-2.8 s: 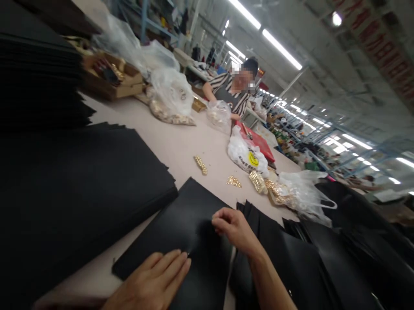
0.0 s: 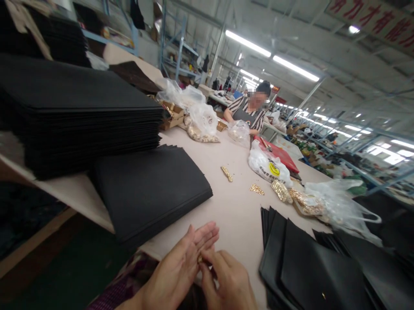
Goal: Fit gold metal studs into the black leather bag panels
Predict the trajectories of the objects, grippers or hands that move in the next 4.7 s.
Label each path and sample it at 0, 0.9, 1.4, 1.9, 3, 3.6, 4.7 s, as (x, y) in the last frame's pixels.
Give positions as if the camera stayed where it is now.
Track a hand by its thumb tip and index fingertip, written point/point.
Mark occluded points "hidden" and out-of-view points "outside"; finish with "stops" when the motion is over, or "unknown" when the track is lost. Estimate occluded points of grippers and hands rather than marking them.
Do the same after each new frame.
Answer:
black leather panel: (152, 188) (152, 188) (152, 188) (152, 188) (128, 217) (120, 212) (219, 223)
gold metal stud: (200, 258) (181, 241) (154, 222) hidden (124, 220) (122, 216) hidden
left hand: (191, 224)/(216, 225) (168, 226)/(189, 212) (143, 208)/(163, 194) (106, 191)/(119, 180) (84, 234)/(105, 223) (85, 223)/(110, 220) unknown
right hand: (208, 267)/(199, 260) (188, 246)/(178, 239) unknown

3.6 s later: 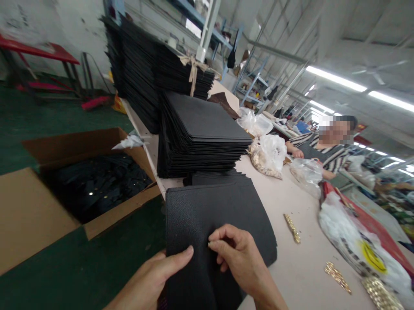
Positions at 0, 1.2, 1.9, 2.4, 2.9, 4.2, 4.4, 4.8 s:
black leather panel: (212, 239) (271, 292) (275, 302) outside outside outside outside outside
gold metal stud: (210, 242) hidden hidden outside hidden outside outside hidden
right hand: (212, 243)/(210, 244) outside/(344, 289) (335, 267)/(329, 263) outside outside unknown

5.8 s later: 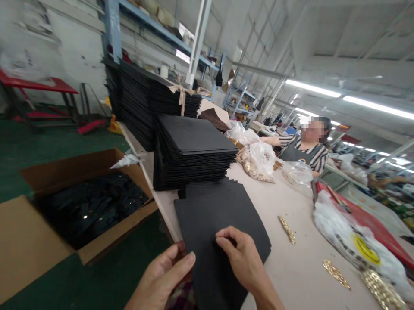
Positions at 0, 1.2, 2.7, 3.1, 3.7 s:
black leather panel: (217, 241) (223, 239) hidden hidden (282, 302)
left hand: (197, 248)/(202, 238) (211, 239)/(218, 242) unknown
right hand: (221, 238)/(218, 243) (223, 244)/(225, 243) (331, 262)/(324, 263) (331, 261)/(328, 264) (323, 307)/(311, 302)

